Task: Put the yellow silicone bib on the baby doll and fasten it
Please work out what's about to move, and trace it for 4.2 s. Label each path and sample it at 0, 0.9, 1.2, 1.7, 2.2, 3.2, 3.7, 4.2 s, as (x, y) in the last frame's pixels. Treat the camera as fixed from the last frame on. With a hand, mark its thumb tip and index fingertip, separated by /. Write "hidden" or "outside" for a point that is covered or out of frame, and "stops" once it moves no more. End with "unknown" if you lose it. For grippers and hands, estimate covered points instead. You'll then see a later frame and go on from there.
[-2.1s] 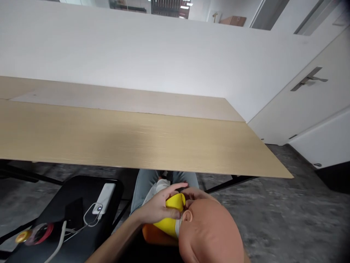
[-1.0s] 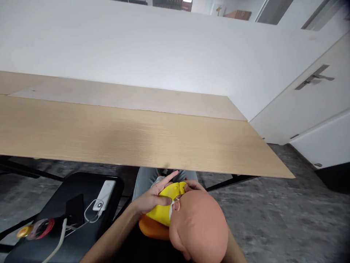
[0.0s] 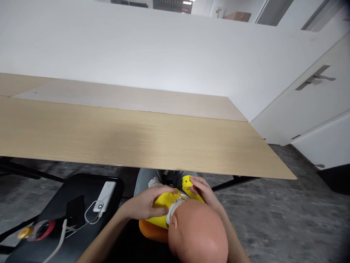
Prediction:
baby doll: (192, 226) (185, 220) (182, 216) (179, 207) (192, 179) (178, 146) (177, 141) (177, 141)
yellow silicone bib with orange pocket: (159, 218) (156, 219) (154, 216) (152, 217) (163, 206) (181, 137) (179, 139) (176, 137)
left hand: (168, 213)/(178, 191) (161, 218)/(170, 194) (161, 207)/(168, 191) (164, 192)/(167, 185) (169, 163)/(173, 158) unknown
right hand: (191, 178)/(187, 181) (207, 213)/(199, 204) (201, 206)/(195, 194) unknown

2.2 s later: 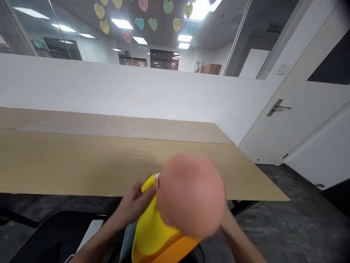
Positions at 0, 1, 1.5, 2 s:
baby doll: (185, 205) (172, 170) (171, 165) (171, 165)
yellow silicone bib with orange pocket: (154, 234) (174, 161) (173, 163) (170, 161)

